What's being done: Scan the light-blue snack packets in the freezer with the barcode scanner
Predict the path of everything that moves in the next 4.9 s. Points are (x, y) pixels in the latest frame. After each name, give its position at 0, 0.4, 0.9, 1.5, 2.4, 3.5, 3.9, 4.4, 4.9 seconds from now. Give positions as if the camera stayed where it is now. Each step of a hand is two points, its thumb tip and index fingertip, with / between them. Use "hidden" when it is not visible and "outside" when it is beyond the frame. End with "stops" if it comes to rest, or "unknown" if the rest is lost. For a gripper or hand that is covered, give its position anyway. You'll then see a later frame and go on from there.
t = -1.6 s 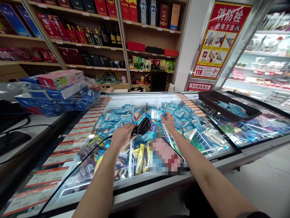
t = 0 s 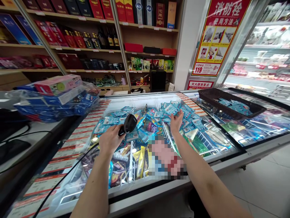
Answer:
black corded barcode scanner: (129, 124) (124, 123) (119, 122) (120, 123) (142, 128) (144, 129) (144, 129) (140, 127) (136, 127)
light-blue snack packet: hidden hidden hidden (138, 125) (157, 117) (156, 117) (156, 117) (168, 111) (170, 108)
left hand: (124, 132)/(123, 126) (120, 131)/(118, 125) (115, 130)/(113, 125) (116, 131)/(115, 126) (135, 135)/(136, 129) (137, 136)/(138, 129) (137, 136)/(139, 129) (134, 135)/(134, 127) (129, 134)/(129, 127)
right hand: (174, 114)/(181, 109) (172, 114)/(180, 108) (157, 120)/(155, 116) (136, 132)/(138, 123) (160, 119)/(162, 118) (161, 119)/(162, 118) (161, 119)/(162, 117) (172, 113)/(175, 110) (173, 113)/(174, 110)

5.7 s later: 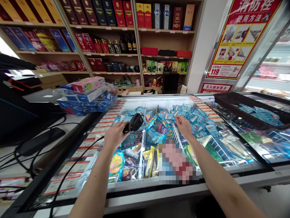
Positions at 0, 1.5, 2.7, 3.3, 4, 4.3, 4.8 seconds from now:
black corded barcode scanner: (135, 123) (121, 131) (159, 126) (161, 128) (161, 128) (158, 126) (154, 124)
light-blue snack packet: hidden hidden (173, 118) (173, 117) (173, 117) (180, 111) (190, 110)
left hand: (129, 131)/(129, 124) (115, 140)/(114, 132) (152, 132)/(154, 126) (154, 133)/(156, 127) (154, 133)/(156, 127) (151, 131)/(152, 125) (149, 131)/(150, 124)
right hand: (177, 119)/(175, 118) (140, 139)/(147, 129) (179, 118)/(178, 116) (180, 118)/(179, 114) (181, 118)/(180, 113) (187, 116)/(185, 112) (191, 114)/(196, 110)

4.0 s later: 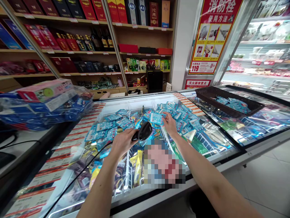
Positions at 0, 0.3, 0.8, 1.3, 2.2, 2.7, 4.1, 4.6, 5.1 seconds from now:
black corded barcode scanner: (144, 131) (140, 130) (136, 129) (131, 130) (112, 126) (116, 127) (141, 133) (141, 133) (138, 132)
light-blue snack packet: (156, 118) (163, 111) (172, 108) hidden hidden hidden hidden hidden hidden
light-blue snack packet: hidden hidden hidden hidden hidden (133, 127) (154, 120) (155, 119) (166, 111)
left hand: (136, 139)/(138, 131) (133, 137)/(134, 130) (130, 137)/(131, 130) (124, 139)/(125, 131) (108, 135)/(106, 130) (112, 136)/(110, 131) (133, 141)/(135, 133) stops
right hand: (164, 118)/(163, 113) (170, 115)/(168, 111) (174, 113)/(179, 108) (168, 115)/(167, 113) (137, 132)/(130, 131) (132, 130)/(136, 123) (161, 120)/(162, 117) (161, 120)/(163, 116) (169, 116)/(172, 109)

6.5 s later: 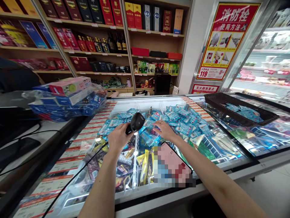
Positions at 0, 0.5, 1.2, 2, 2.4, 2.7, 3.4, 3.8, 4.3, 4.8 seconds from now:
black corded barcode scanner: (136, 122) (140, 124) (151, 130) (154, 132) (153, 132) (154, 131) (144, 126) (143, 125) (142, 128) (122, 134)
light-blue snack packet: (150, 124) (156, 122) (165, 122) (166, 122) (165, 122) (166, 122) (172, 120) (176, 122) hidden hidden
left hand: (133, 131)/(131, 125) (135, 132)/(135, 125) (144, 137)/(145, 130) (146, 139)/(148, 132) (146, 140)/(148, 132) (146, 139)/(147, 131) (139, 133)/(138, 126) (138, 133)/(137, 127) (136, 135)/(136, 128) (114, 142)/(114, 135)
right hand: (154, 129)/(153, 125) (158, 127)/(160, 119) (171, 122)/(170, 119) (171, 121)/(170, 119) (171, 122)/(169, 119) (171, 121)/(170, 119) (176, 121)/(177, 118) (176, 123)/(174, 121) (174, 123)/(171, 122) (170, 125)/(167, 124)

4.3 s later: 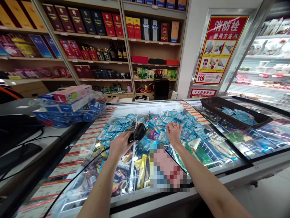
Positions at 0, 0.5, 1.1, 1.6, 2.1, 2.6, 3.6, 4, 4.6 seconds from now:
black corded barcode scanner: (139, 133) (119, 139) (105, 142) (103, 140) (103, 130) (122, 131) (118, 126) (131, 124) (130, 124)
pile of light-blue snack packets: (118, 126) (118, 126) (118, 126) (118, 126) (118, 128) (128, 129) (129, 136) (136, 134) (141, 132)
left hand: (133, 140)/(133, 133) (112, 147)/(112, 140) (98, 152)/(98, 144) (95, 151)/(95, 144) (102, 138)/(97, 136) (118, 140)/(116, 135) (118, 132)/(113, 129) (131, 130)/(126, 127) (130, 130)/(125, 127)
right hand: (169, 128)/(166, 127) (165, 129)/(163, 129) (133, 134)/(132, 131) (121, 132)/(124, 126) (119, 124)/(123, 117) (129, 129)/(127, 124) (139, 135)/(138, 125) (146, 140)/(143, 124) (154, 133)/(153, 124)

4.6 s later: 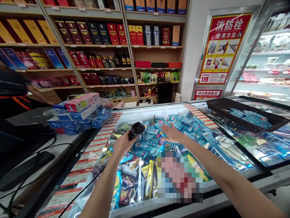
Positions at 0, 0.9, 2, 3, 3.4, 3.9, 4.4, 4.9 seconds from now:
black corded barcode scanner: (137, 130) (140, 138) (157, 140) (159, 140) (153, 138) (147, 136) (144, 135) (142, 135)
light-blue snack packet: hidden (152, 132) (171, 129) (170, 130) (176, 127) (182, 128) hidden hidden
left hand: (137, 136)/(132, 133) (135, 148)/(135, 141) (151, 147)/(151, 141) (153, 147)/(153, 141) (148, 145)/(147, 139) (142, 144)/(140, 138) (140, 143)/(138, 138) (139, 143)/(136, 138)
right hand: (161, 139)/(160, 129) (155, 137)/(149, 128) (178, 131)/(179, 131) (176, 131)/(177, 130) (182, 128)/(182, 125) (182, 130)/(184, 127) (172, 134)/(170, 132) (151, 132)/(149, 129)

